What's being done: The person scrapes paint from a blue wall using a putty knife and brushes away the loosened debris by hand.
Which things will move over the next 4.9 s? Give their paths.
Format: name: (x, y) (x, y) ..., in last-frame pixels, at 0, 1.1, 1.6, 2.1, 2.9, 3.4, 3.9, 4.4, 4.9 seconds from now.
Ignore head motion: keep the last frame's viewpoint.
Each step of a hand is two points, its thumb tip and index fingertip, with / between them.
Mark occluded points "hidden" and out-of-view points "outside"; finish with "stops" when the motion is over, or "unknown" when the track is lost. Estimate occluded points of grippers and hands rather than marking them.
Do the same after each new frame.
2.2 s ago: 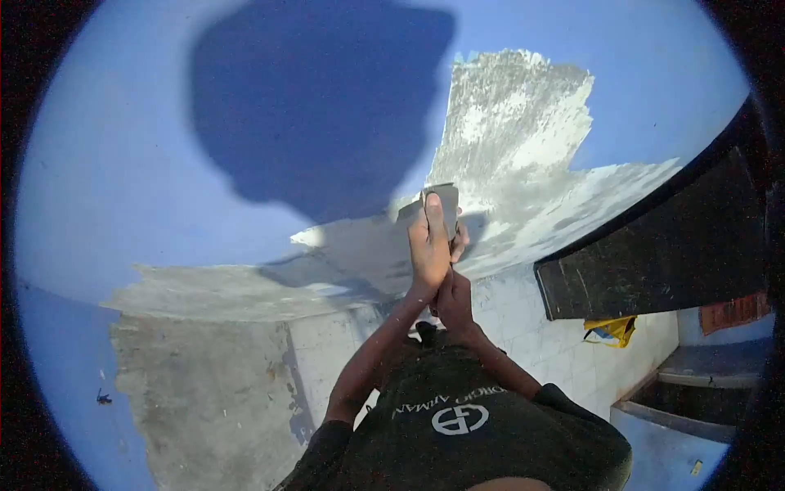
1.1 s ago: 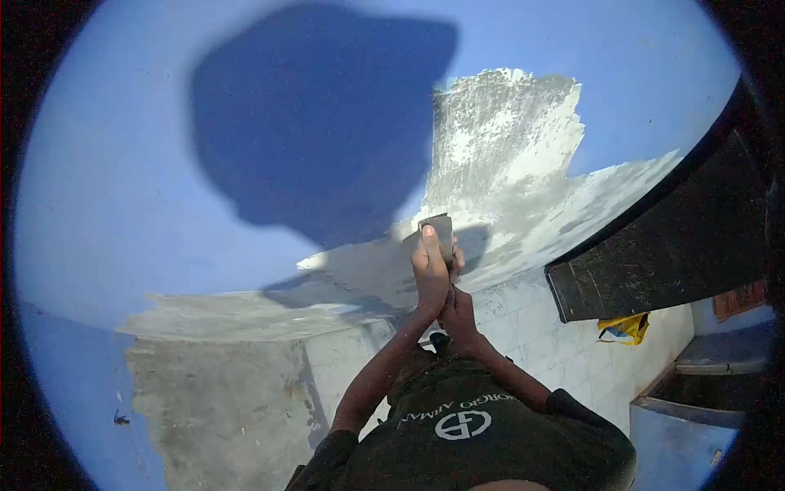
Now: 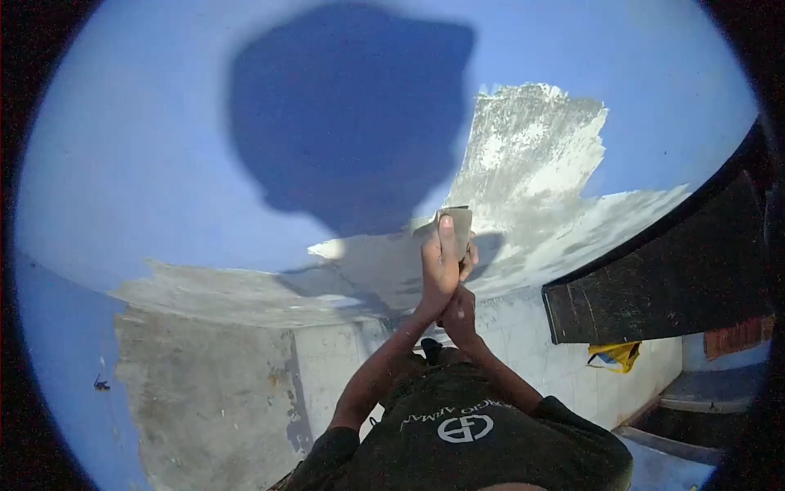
metal putty knife with black handle: (459, 250) (458, 257) (461, 250) (462, 243) (467, 237) (466, 247) (468, 233) (461, 246) (481, 212)
left hand: (447, 223)/(471, 240) (441, 228)/(466, 245) (449, 221)/(473, 236) (452, 219)/(477, 233) (458, 213)/(481, 228) (468, 219)/(486, 230) (459, 203)/(486, 215) (455, 215)/(481, 225) (475, 180)/(502, 198)
right hand: (451, 285)/(439, 299) (455, 291)/(441, 311) (457, 283)/(441, 306) (452, 282)/(432, 309) (458, 283)/(440, 303) (460, 283)/(442, 308) (462, 278)/(442, 305) (458, 282)/(439, 311) (470, 266)/(448, 296)

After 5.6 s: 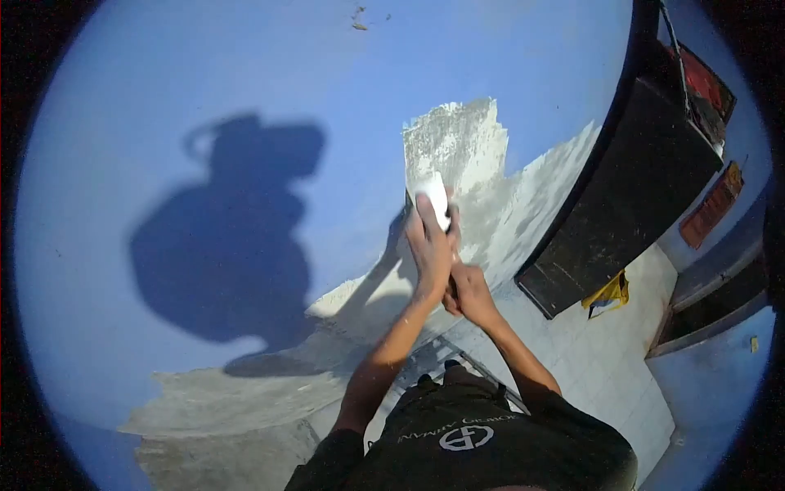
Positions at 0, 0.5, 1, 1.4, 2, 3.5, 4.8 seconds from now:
metal putty knife with black handle: (442, 217) (440, 191) (449, 167) (448, 179) (495, 296) (425, 273) (432, 257)
left hand: (425, 196)/(448, 196) (423, 160)/(447, 162) (430, 136)/(460, 143) (431, 140)/(459, 141) (419, 334)/(414, 330) (401, 257)/(422, 256) (412, 237)/(434, 244)
right hand: (456, 257)/(453, 297) (448, 232)/(448, 277) (465, 212)/(459, 259) (467, 215)/(466, 263) (508, 303)/(518, 308) (439, 301)/(436, 313) (445, 287)/(435, 289)

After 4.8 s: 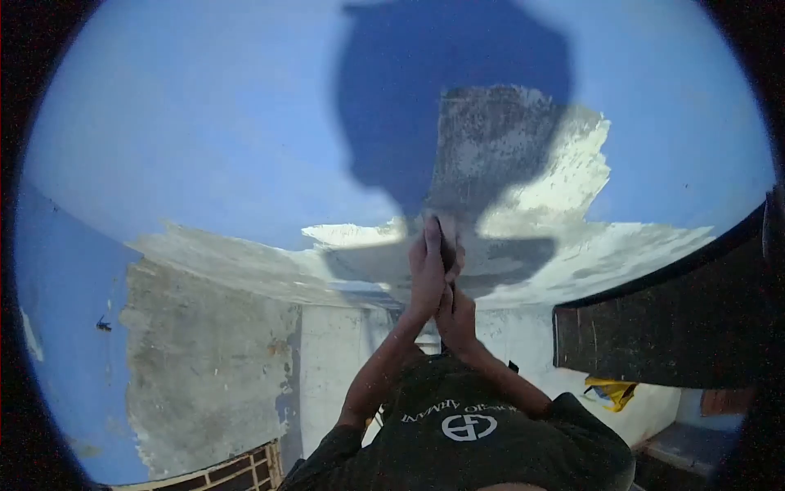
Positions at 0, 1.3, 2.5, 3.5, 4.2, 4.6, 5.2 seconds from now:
metal putty knife with black handle: (448, 253) (453, 238) (442, 245) (449, 244) (453, 237) (457, 234) (450, 235)
left hand: (430, 223)/(455, 242) (417, 210)/(443, 237) (420, 210)/(449, 235) (419, 205)/(456, 223) (421, 193)/(459, 216) (429, 206)/(464, 221) (411, 192)/(455, 208)
right hand: (443, 289)/(437, 283) (454, 283)/(448, 291) (427, 286)/(417, 286) (439, 281)/(435, 285) (449, 279)/(438, 301) (450, 279)/(439, 303) (441, 279)/(438, 295)

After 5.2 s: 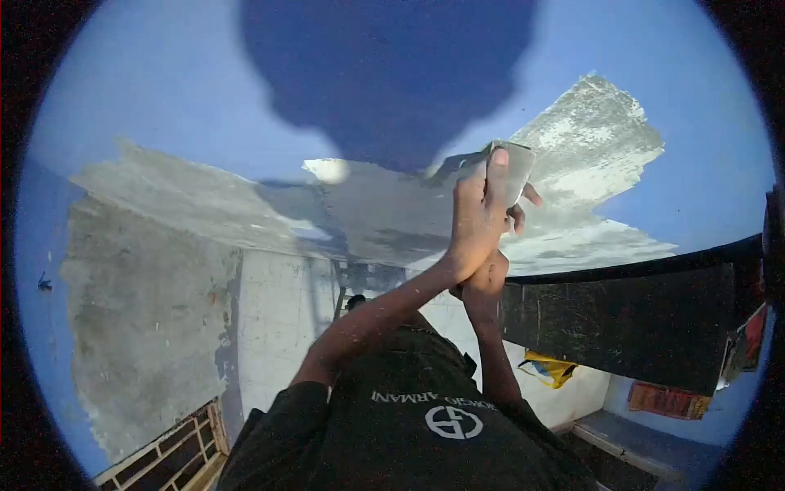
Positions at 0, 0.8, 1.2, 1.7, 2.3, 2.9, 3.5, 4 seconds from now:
metal putty knife with black handle: (508, 200) (522, 195) (527, 188) (538, 187) (553, 185) (556, 194) (504, 208) (472, 263)
left hand: (501, 148)/(520, 175) (514, 155)/(531, 176) (535, 141)/(549, 164) (547, 142)/(558, 165) (566, 127)/(576, 155) (580, 128)/(585, 154) (496, 167)/(495, 180) (476, 187)/(500, 154)
right hand: (480, 243)/(463, 259) (492, 241)/(471, 253) (490, 245)/(472, 253) (506, 235)/(482, 253) (529, 223)/(495, 256) (544, 223)/(504, 264) (502, 246)/(482, 262) (488, 286)/(493, 286)

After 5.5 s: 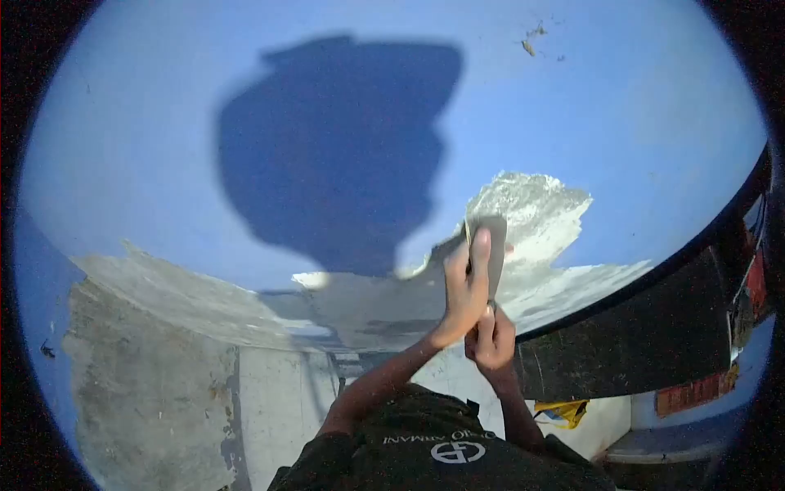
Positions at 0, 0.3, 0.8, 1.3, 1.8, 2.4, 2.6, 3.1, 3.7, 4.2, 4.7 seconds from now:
metal putty knife with black handle: (493, 270) (485, 275) (491, 263) (482, 270) (493, 268) (487, 276) (432, 342) (459, 303) (468, 290) (472, 293) (478, 270)
left hand: (482, 230)/(497, 240) (476, 241)/(494, 251) (486, 219)/(501, 236) (494, 224)/(494, 245) (505, 216)/(508, 238) (487, 227)/(486, 244) (407, 332)/(406, 329) (369, 370)/(366, 356) (464, 251)/(483, 261) (461, 254)/(478, 260) (468, 227)/(478, 238)
right hand: (488, 307)/(476, 322) (475, 319)/(473, 321) (485, 305)/(466, 328) (457, 308)/(436, 328) (485, 304)/(456, 319) (481, 313)/(461, 340) (440, 367)/(442, 377) (459, 336)/(454, 350) (462, 323)/(449, 333) (471, 320)/(460, 320) (477, 310)/(467, 307)

